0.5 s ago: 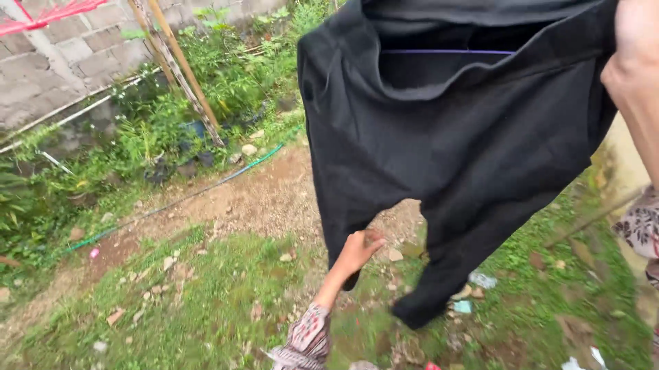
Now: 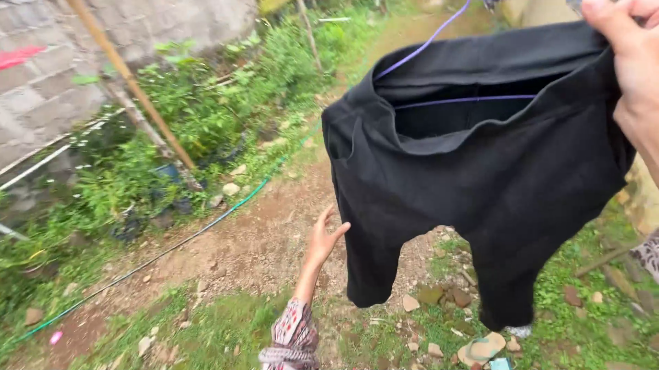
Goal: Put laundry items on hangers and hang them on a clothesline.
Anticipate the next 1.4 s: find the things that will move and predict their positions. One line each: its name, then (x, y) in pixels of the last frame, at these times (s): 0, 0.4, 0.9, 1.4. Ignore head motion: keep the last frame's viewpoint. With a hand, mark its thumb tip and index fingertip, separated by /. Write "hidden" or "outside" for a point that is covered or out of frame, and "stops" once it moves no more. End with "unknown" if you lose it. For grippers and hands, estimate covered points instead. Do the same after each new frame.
black pants on purple hanger: (463, 175) (443, 137) (423, 73) (425, 50)
left hand: (349, 228)/(330, 209) (333, 173)/(327, 177) (324, 117)/(324, 121) (348, 95)/(343, 98)

